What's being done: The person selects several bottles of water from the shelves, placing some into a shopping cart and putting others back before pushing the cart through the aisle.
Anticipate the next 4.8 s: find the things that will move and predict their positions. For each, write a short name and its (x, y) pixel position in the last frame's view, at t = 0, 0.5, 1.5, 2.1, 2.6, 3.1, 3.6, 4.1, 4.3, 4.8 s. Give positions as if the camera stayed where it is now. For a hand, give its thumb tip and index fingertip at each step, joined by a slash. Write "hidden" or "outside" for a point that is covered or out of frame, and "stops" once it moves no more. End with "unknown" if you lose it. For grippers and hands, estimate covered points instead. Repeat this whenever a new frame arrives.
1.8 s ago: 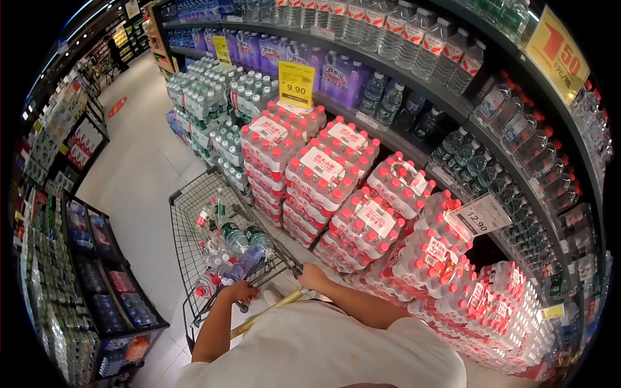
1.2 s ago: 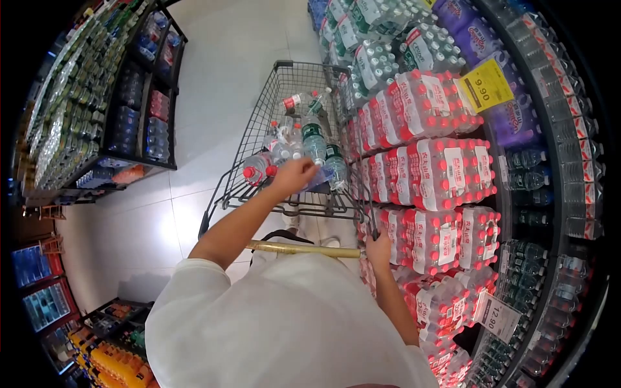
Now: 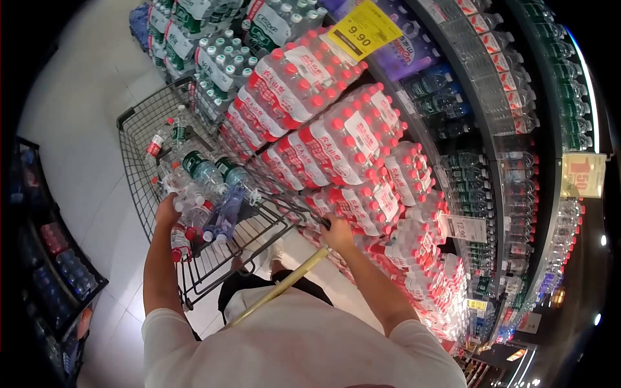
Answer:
wire shopping cart with gold handle: (202, 192) (176, 201) (344, 183) (344, 183) (287, 183) (266, 177) (253, 179) (224, 194) (217, 194) (195, 197)
white-capped water bottle with red and white label: (175, 184) (182, 198) (422, 183) (513, 183) (521, 125) (516, 115) (518, 117) (513, 117) stops
left hand: (179, 213)/(176, 196) (137, 212)/(142, 194) (456, 168)/(451, 163) (356, 189)/(352, 173) (331, 209)/(327, 205) (328, 209)/(325, 205) (329, 209)/(327, 205) (322, 206)/(320, 193) (307, 206)/(302, 194) (290, 208)/(286, 199)
right hand: (322, 226)/(324, 220) (306, 220)/(309, 214) (423, 219)/(411, 179) (509, 178)/(529, 178) (518, 126)/(527, 128) (506, 123)/(518, 131) (507, 126)/(519, 135) (354, 209)/(352, 199) (339, 215)/(334, 206) (311, 219)/(309, 207)

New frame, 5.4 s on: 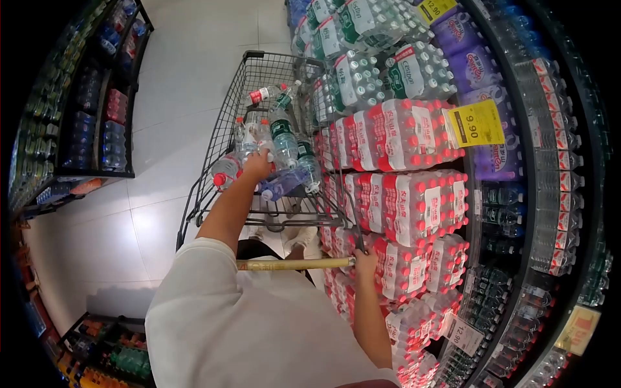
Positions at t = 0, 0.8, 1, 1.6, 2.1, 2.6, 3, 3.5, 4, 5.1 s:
wire shopping cart with gold handle: (272, 155) (280, 153) (280, 146) (284, 145) (284, 145) (284, 145) (284, 145) (293, 144) (289, 149) (292, 151)
white-capped water bottle with red and white label: (264, 148) (262, 143) (264, 139) (383, 203) (432, 269) (447, 265) (454, 295) (520, 326) (548, 284) (547, 274)
left hand: (269, 164)/(267, 152) (266, 159)/(264, 156) (261, 151)/(262, 147) (365, 182)/(367, 173) (449, 205)/(448, 206) (443, 275)/(448, 246) (449, 299)/(470, 288) (368, 244)/(371, 236) (373, 247)/(368, 247) (375, 246)/(371, 247)
right hand: (355, 249)/(356, 248) (354, 251)/(361, 250) (356, 251)/(361, 248) (383, 234)/(393, 230) (446, 305)/(437, 276) (429, 304)/(449, 273) (444, 293)/(470, 290) (527, 313)/(532, 321) (542, 279)/(547, 282) (493, 270)/(502, 266)

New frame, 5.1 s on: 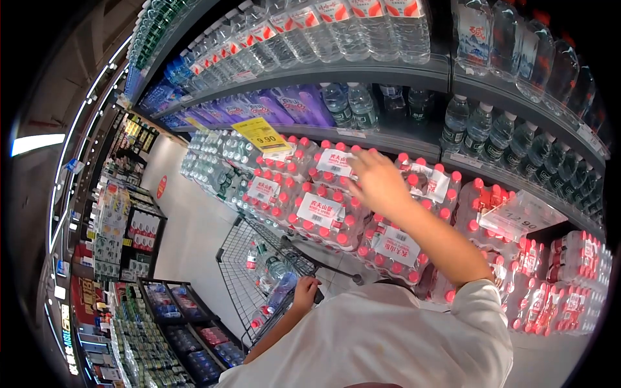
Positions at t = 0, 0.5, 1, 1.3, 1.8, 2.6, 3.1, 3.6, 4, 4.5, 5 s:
wire shopping cart with gold handle: (265, 278) (266, 277) (265, 284) (259, 290) (252, 302) (266, 307) (274, 313) (276, 322) (279, 326) (273, 326) (265, 321)
left hand: (316, 283)/(318, 285) (316, 283)/(318, 285) (315, 283)/(315, 279) (311, 304)/(307, 297) (294, 342)/(288, 339) (302, 351)/(296, 350) (310, 352)/(306, 350) (322, 356)/(317, 353) (335, 358)/(329, 355) (341, 360)/(334, 354) (304, 363)/(303, 355)
right hand: (351, 181)/(353, 160) (364, 257)/(363, 229) (368, 263)/(363, 230) (364, 268)/(359, 240) (364, 303)/(369, 286) (419, 359)/(420, 354) (471, 366)/(469, 366) (450, 356)/(449, 352) (430, 351)/(426, 348) (426, 348)/(420, 347) (371, 320)/(374, 311)

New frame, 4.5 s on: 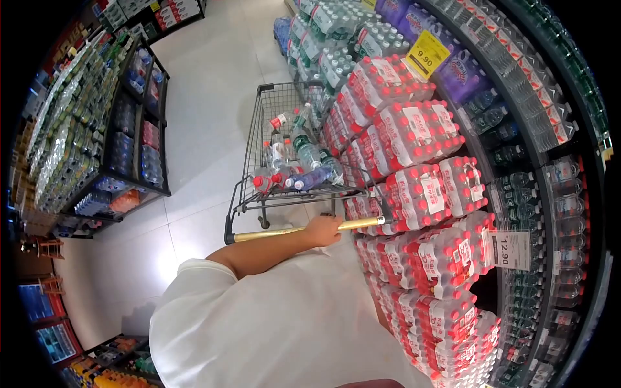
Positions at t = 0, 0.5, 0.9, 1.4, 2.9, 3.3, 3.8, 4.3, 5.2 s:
wire shopping cart with gold handle: (294, 155) (285, 143) (289, 141) (292, 142) (303, 164) (302, 156) (319, 151) (392, 178) (338, 165)
small water bottle with green label: (302, 118) (302, 118) (302, 118) (302, 118) (311, 129) (305, 127) (308, 153) (446, 216) (471, 196)
left hand: (338, 235)/(335, 226) (326, 207)/(328, 200) (292, 133)/(293, 132) (289, 136)/(284, 132) (306, 138)/(295, 136) (303, 138)/(295, 130) (301, 157)/(298, 161) (422, 229)/(417, 219) (355, 206)/(353, 186)
right hand: (366, 290)/(361, 285) (393, 221)/(398, 217) (382, 209)/(395, 203) (365, 214)/(364, 213) (370, 237)/(369, 234) (374, 241)/(375, 239) (374, 229)/(377, 224) (437, 225)/(432, 208) (455, 200)/(476, 189)

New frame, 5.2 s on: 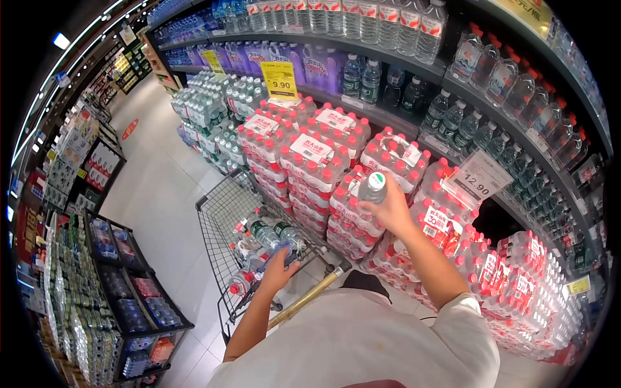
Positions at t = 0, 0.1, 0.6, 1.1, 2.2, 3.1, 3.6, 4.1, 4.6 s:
wire shopping cart with gold handle: (257, 247) (256, 246) (262, 229) (265, 223) (249, 241) (236, 267) (228, 274) (224, 278) (235, 268)
small water bottle with green label: (373, 188) (391, 165) (398, 82) (389, 88) stops
left hand: (299, 265)/(288, 249) (292, 273)/(281, 263) (294, 277)/(286, 273) (297, 275)/(287, 272) (290, 278)/(285, 277) (276, 297)/(268, 302) (266, 303)/(258, 307) (268, 302)/(264, 307) (262, 290)/(252, 273)
right hand: (362, 204)/(376, 176) (377, 177)/(393, 153) (390, 89)/(400, 72) (382, 84)/(399, 70) (357, 127)/(362, 114) (307, 312)/(309, 308) (290, 323)/(294, 316) (296, 323)/(297, 316) (302, 317)/(304, 312)

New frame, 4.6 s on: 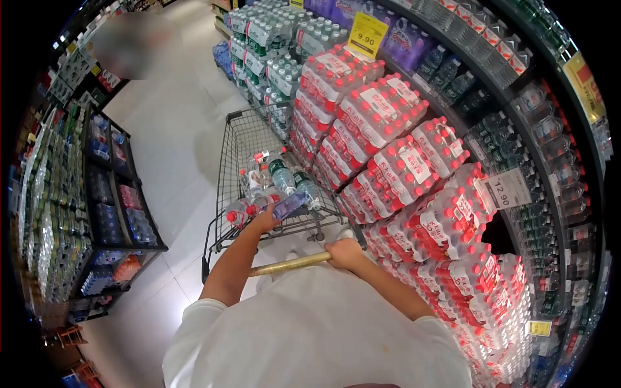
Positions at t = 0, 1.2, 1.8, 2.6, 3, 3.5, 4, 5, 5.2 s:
wire shopping cart with gold handle: (270, 187) (291, 175) (289, 165) (218, 133) (200, 112) (180, 85) (173, 67) (167, 43) (169, 39)
left hand: (279, 222)/(273, 202) (244, 239)/(237, 235) (248, 232)/(245, 241) (194, 190)/(194, 197) (177, 171)/(177, 176) (159, 132)/(160, 138) (150, 105)/(150, 111) (146, 70)/(144, 75) (147, 63)/(146, 68)
right hand: (329, 257)/(332, 253) (364, 230)/(366, 221) (369, 204)/(370, 196) (297, 152)/(295, 148) (264, 122)/(263, 119) (234, 89)/(234, 87) (211, 66)/(211, 65) (191, 43)/(192, 44) (192, 40)/(192, 41)

